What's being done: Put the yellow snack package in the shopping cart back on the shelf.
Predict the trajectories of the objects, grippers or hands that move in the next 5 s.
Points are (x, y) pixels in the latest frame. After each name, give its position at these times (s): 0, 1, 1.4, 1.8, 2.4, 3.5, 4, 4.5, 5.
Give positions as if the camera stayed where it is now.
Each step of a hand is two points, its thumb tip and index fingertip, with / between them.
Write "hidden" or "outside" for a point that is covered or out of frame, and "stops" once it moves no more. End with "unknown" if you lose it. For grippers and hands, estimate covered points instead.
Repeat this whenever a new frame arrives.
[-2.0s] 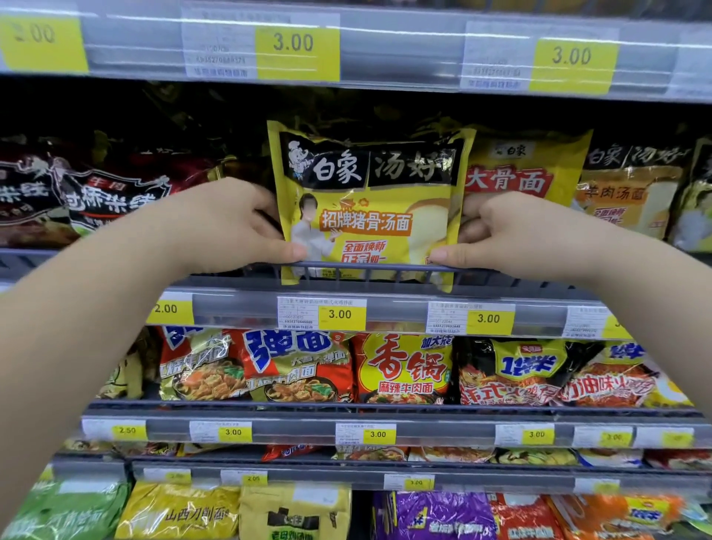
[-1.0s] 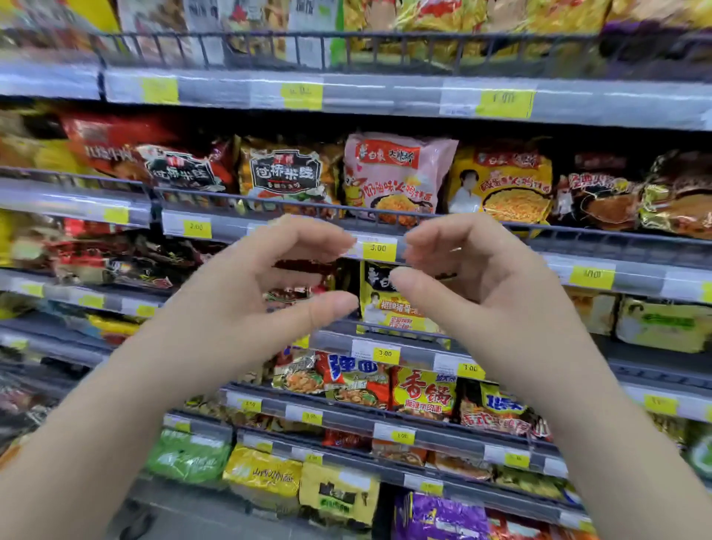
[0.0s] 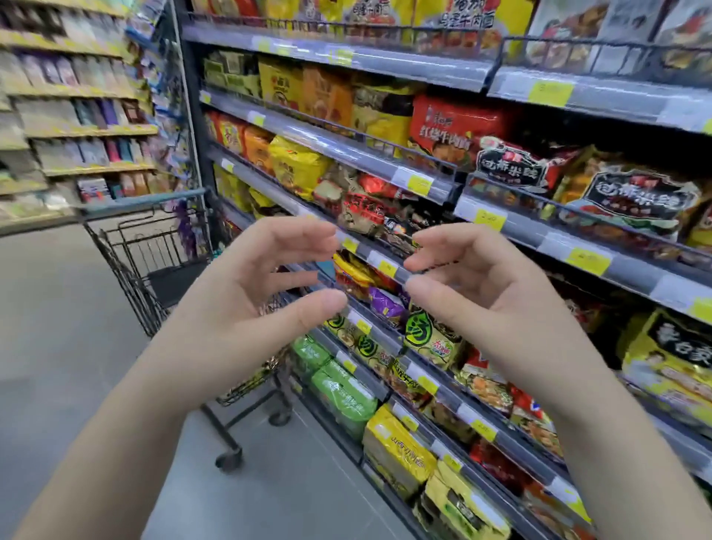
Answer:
orange-yellow mutton noodle packet: hidden (240, 328) (240, 328) (240, 328) (240, 328) (239, 328) (232, 322) (195, 279) (171, 259)
left hand: (336, 292)/(334, 231) (155, 169)/(150, 152) (153, 166)/(147, 153) (133, 183)/(130, 176) (185, 254)/(180, 253) (234, 321)/(224, 338) (227, 310)/(224, 330) (190, 276)/(188, 282) (164, 254)/(162, 266)
right hand: (418, 287)/(414, 246) (184, 171)/(182, 161) (177, 164)/(175, 155) (162, 175)/(163, 172) (201, 241)/(200, 238) (226, 264)/(224, 261) (226, 265)/(225, 264) (233, 279)/(233, 278) (225, 298)/(231, 300)

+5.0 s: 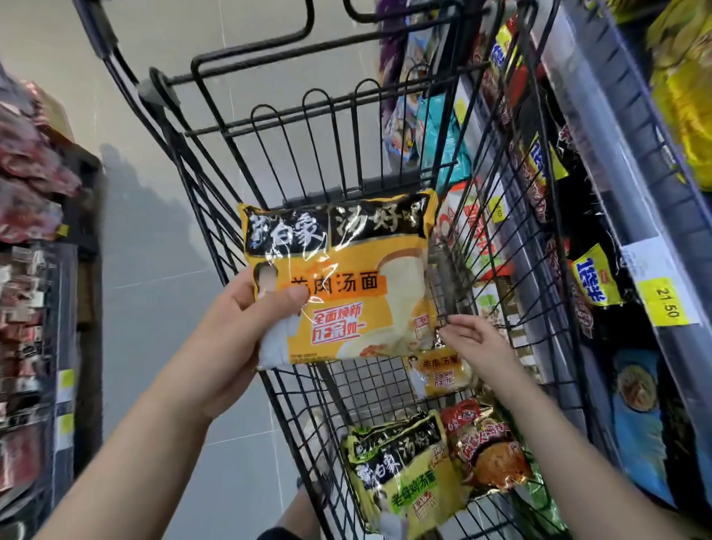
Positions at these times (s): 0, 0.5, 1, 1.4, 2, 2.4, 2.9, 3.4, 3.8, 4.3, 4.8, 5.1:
orange-yellow mutton noodle packet: (339, 278) (321, 277) (311, 274) (304, 277) (290, 287) (256, 278) outside hidden hidden hidden hidden hidden
orange-yellow mutton noodle packet: (439, 370) (438, 360) (436, 358) (414, 368) (403, 369) (399, 351) (683, 156) hidden hidden hidden hidden hidden
left hand: (312, 306)/(310, 280) (291, 297)/(298, 275) (288, 294)/(285, 273) (276, 294)/(279, 275) (261, 310)/(264, 285) (228, 307)/(237, 276) unknown
right hand: (438, 335)/(446, 322) (429, 351)/(468, 339) (428, 365)/(468, 349) (423, 375)/(457, 361) (392, 372)/(428, 367) (403, 352)/(421, 342) outside/(591, 184) unknown

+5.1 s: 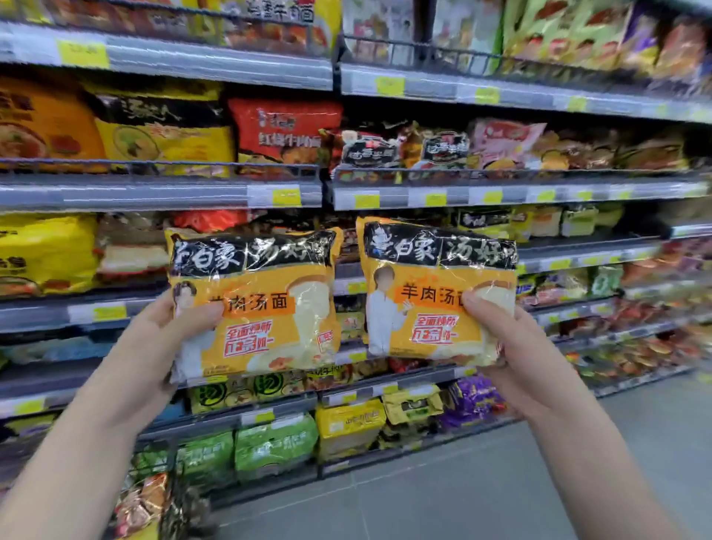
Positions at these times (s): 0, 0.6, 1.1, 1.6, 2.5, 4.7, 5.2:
orange-yellow mutton noodle packet: (256, 304) (624, 301) (636, 243) (617, 222) (610, 245) hidden (579, 219)
orange-yellow mutton noodle packet: (438, 291) outside outside (700, 229) (619, 239) (585, 224) hidden
left hand: (233, 300)/(227, 288) (624, 293)/(570, 272) (652, 239)/(584, 234) (618, 222)/(585, 223) (616, 251)/(590, 250) unknown
right hand: (464, 300)/(444, 294) outside outside outside/(692, 235) (631, 240)/(615, 242) (592, 217)/(587, 223) (597, 226)/(584, 218)

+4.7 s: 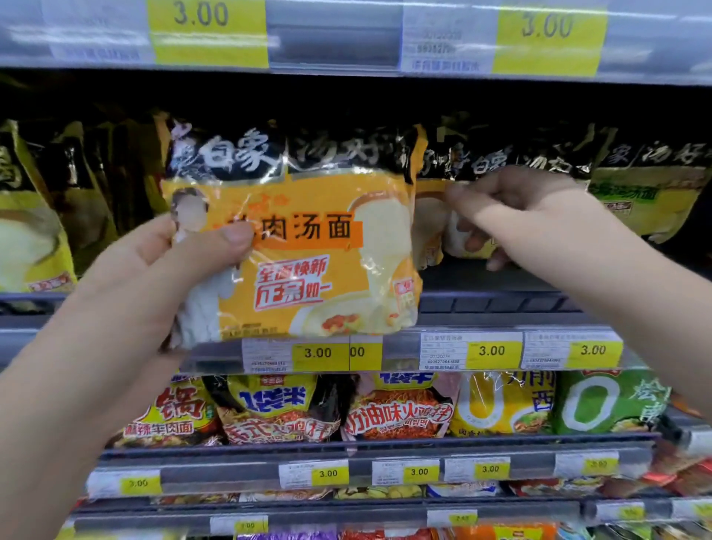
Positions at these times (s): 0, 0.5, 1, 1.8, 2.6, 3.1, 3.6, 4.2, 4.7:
orange-yellow mutton noodle packet: hidden (374, 190) (382, 218) (388, 208) hidden hidden hidden hidden hidden
right hand: (442, 185)/(451, 212) (436, 220)/(438, 193) (418, 248)/(442, 229) (459, 249)/(477, 235) unknown

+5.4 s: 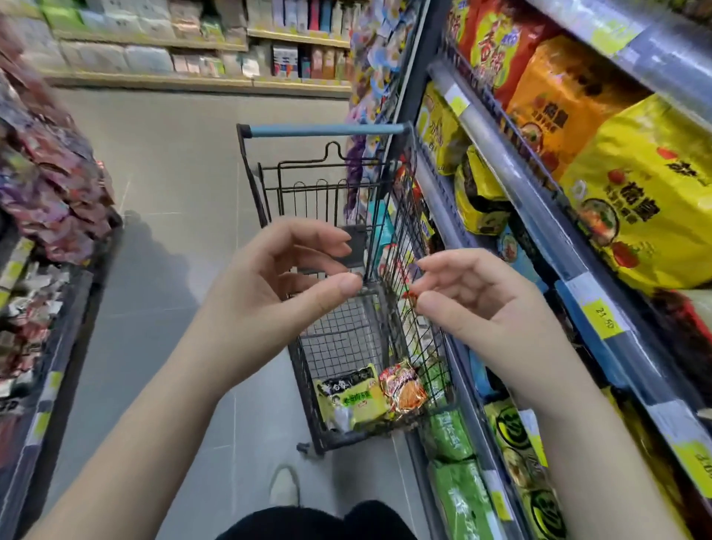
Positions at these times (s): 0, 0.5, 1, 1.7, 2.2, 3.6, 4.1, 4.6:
yellow-green chicken noodle packet: (352, 399) (352, 399) (352, 399) (351, 406) (358, 395) (448, 344) (449, 344) (442, 325)
yellow-green chicken noodle packet: hidden hidden hidden hidden (338, 346) (352, 395) (361, 391) (363, 343)
left hand: (352, 281)/(345, 244) (353, 290)/(343, 271) (350, 303)/(339, 295) (337, 313)/(327, 311) (333, 326)/(327, 320) (350, 405)/(325, 399) (358, 397)/(341, 401) (362, 344)/(342, 339)
right hand: (426, 301)/(421, 269) (388, 316)/(386, 302) (368, 374)/(377, 363) (356, 393)/(379, 384) (361, 389)/(372, 384) (453, 348)/(449, 338) (455, 350)/(450, 337) (448, 319)/(443, 321)

